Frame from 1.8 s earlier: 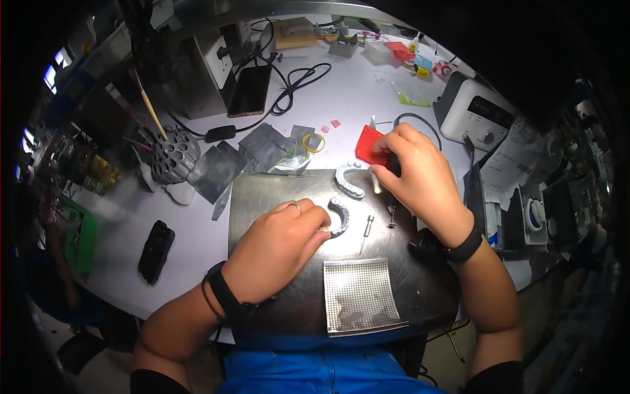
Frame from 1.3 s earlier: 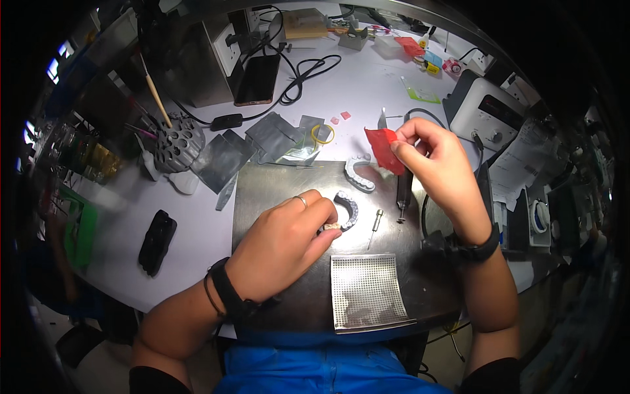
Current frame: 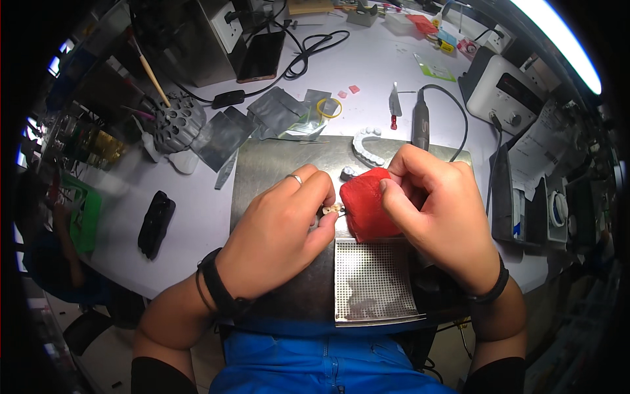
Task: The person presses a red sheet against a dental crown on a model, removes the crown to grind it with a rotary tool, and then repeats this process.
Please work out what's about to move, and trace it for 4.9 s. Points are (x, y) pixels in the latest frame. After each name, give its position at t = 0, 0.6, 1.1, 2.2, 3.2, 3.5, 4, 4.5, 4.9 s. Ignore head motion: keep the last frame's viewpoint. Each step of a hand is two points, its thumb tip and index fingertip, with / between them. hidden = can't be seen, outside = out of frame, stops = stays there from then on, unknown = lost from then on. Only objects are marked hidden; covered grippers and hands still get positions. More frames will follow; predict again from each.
red articulating paper sheet: (366, 204) (365, 212) (371, 210) (363, 209) (383, 183) (383, 186) (351, 205) (339, 248) (344, 241)
ivory dental crown: (334, 209) (337, 207) (342, 205) (338, 205) (348, 198) (348, 200) (340, 193) (333, 188) (337, 187)
blue-gray dental arch model: (345, 192) (346, 190) (347, 189) (340, 198) (339, 210) (338, 213) (340, 201) (344, 196) (344, 196)
left hand: (327, 216)/(328, 205) (335, 214)/(334, 202) (336, 213)/(336, 202) (337, 218)/(332, 203) (336, 230)/(345, 195) (336, 233)/(345, 197) (332, 208)/(336, 194) (319, 189)/(336, 185) (332, 201)/(340, 189)
right hand: (389, 186)/(400, 188) (380, 191)/(393, 194) (388, 174)/(373, 176) (363, 202)/(362, 190) (372, 199)/(359, 186) (371, 202)/(360, 190) (363, 208)/(368, 193) (364, 202)/(366, 186) (353, 204)/(353, 186)

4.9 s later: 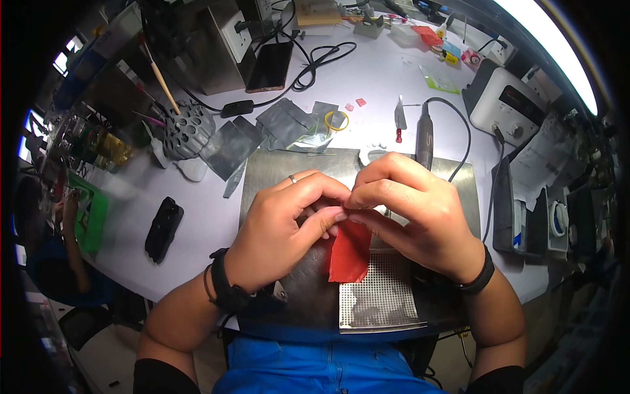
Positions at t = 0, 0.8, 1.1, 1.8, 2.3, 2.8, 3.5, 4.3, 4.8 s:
red articulating paper sheet: (349, 251) (333, 227) (329, 225) (328, 232) (338, 234) (344, 224) (346, 235) (349, 238) (351, 238)
ivory dental crown: (343, 200) (352, 199) (352, 199) (356, 208) (361, 216) (363, 211) (359, 224) (351, 224) (353, 222)
blue-gray dental arch model: (350, 209) (351, 210) (351, 210) (351, 210) (351, 210) (351, 210) (360, 204) (358, 195) (358, 195)
left hand: (339, 213)/(346, 202) (306, 207)/(324, 184) (313, 202)/(323, 182) (318, 203)/(328, 185) (308, 219)/(340, 209) (313, 241)/(339, 233) stops
right hand: (358, 216)/(359, 199) (366, 203)/(360, 191) (364, 205)/(360, 191) (359, 209)/(357, 199) (372, 219)/(366, 206) (378, 212)/(371, 202) (370, 228)/(367, 218) stops

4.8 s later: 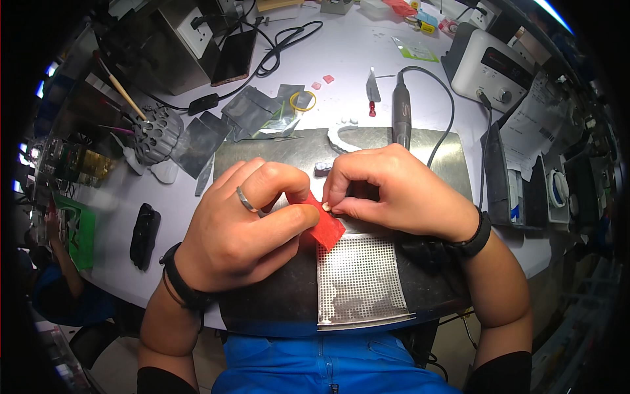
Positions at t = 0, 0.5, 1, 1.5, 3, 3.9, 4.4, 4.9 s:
red articulating paper sheet: (325, 225) (326, 226) (327, 229) (327, 226) (287, 135) (290, 138) (280, 146) (293, 174)
ivory dental crown: (327, 207) (327, 206) (329, 204) (331, 202) (317, 168) (326, 173) (319, 171) (317, 185)
blue-gray dental arch model: (323, 175) (323, 175) (323, 175) (323, 175) (313, 186) (318, 188) (327, 188) (328, 199)
left hand: (284, 231)/(308, 220) (285, 231)/(308, 220) (286, 231)/(308, 220) (282, 223)/(309, 204) (290, 182)/(297, 167) (293, 182)/(302, 171) (293, 186)/(302, 169) (279, 190)/(290, 158)
right hand: (342, 207)/(342, 197) (348, 202)/(342, 197) (349, 204)/(338, 202) (347, 199)/(337, 187) (331, 170)/(330, 165) (334, 178)/(337, 162) (328, 207)/(325, 162) (339, 210)/(325, 176)

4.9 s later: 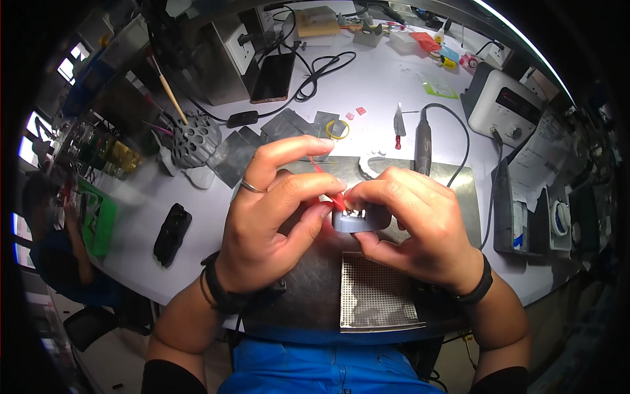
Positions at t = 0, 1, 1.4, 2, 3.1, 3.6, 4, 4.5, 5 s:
red articulating paper sheet: (333, 195) (334, 210) (334, 179) (379, 170) (385, 155) (373, 171) (369, 181) stops
ivory dental crown: (351, 206) (353, 212) hidden hidden (396, 169) (368, 197) (340, 213) (334, 210) (346, 225)
blue-gray dental arch model: (359, 219) (347, 230) (348, 220) (350, 207) (336, 203) (328, 200) (326, 196) (323, 190) (319, 183)
gray rotary handpiece: (423, 148) (423, 148) (423, 148) (423, 148) (423, 148) (423, 148) (423, 148) (433, 140) (456, 200)
left hand: (318, 207)/(334, 182) (328, 220)/(343, 189) (336, 220)/(309, 139) (340, 220)/(346, 204) (326, 213)/(324, 198) (322, 224)/(318, 202) (344, 224)/(343, 200) (322, 208)/(326, 194) (331, 224)/(340, 208)
right hand: (366, 229)/(360, 199) (358, 215)/(353, 210) (360, 211)/(354, 207) (369, 204)/(361, 191) (396, 179)/(391, 167) (372, 206)/(373, 186) (382, 186)/(392, 183) (425, 142)/(429, 163) (447, 217)/(413, 193)

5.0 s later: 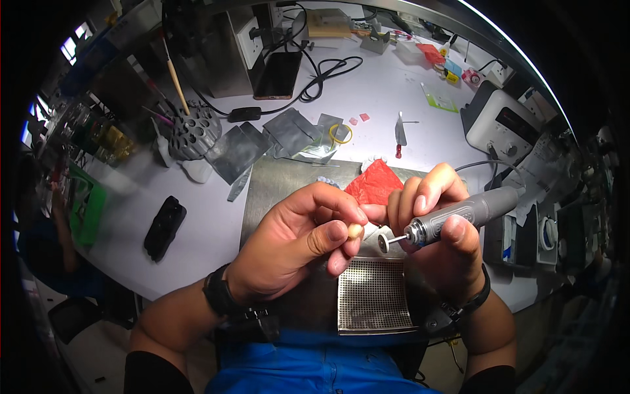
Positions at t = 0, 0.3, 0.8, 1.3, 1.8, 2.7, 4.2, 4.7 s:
ivory dental crown: (354, 231) (355, 232) (357, 239) (359, 245) (361, 245) (362, 244) (362, 243) (354, 222)
gray rotary handpiece: (461, 215) (456, 217) (447, 213) (439, 215) (438, 217) (439, 216) (438, 215) (451, 210)
left hand: (340, 229)/(349, 214) (347, 238)/(358, 218) (343, 245)/(360, 229) (346, 251)/(366, 234) (347, 250)/(367, 233) (349, 249)/(364, 234) (349, 248)/(365, 234) (341, 223)/(357, 195)
right hand: (453, 230)/(420, 205) (443, 229)/(418, 209) (433, 222)/(410, 212) (432, 223)/(409, 215) (429, 224)/(409, 216) (430, 224)/(410, 216) (428, 220)/(409, 218) (454, 204)/(427, 206)

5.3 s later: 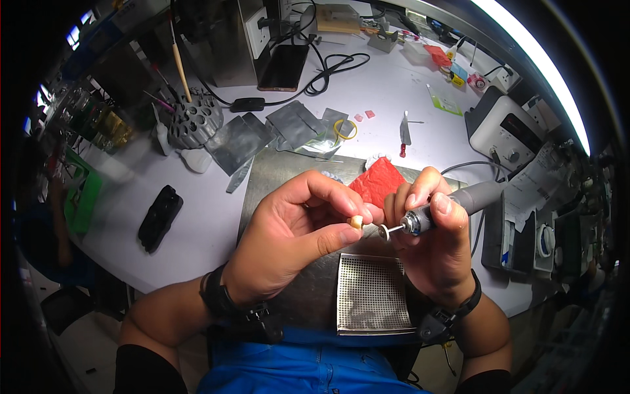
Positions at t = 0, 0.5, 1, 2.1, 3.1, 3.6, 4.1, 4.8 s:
ivory dental crown: (356, 222) (365, 237) (366, 239) (365, 237) (364, 234) (365, 232) (347, 220) (328, 209)
gray rotary handpiece: (454, 205) (446, 206) (446, 207) (445, 207) (447, 205) (446, 204) (449, 160) (422, 162)
left hand: (356, 235)/(346, 208) (360, 255)/(352, 231) (361, 259)/(352, 234) (361, 257)/(350, 233) (362, 255)/(350, 234) (360, 250)/(345, 231) (331, 215)/(340, 195) (316, 214)/(312, 208)
right hand: (439, 200)/(418, 208) (428, 202)/(406, 208) (426, 205)/(404, 210) (423, 203)/(408, 212) (422, 199)/(407, 209) (421, 200)/(408, 210) (439, 150)/(434, 168) (411, 175)/(432, 151)

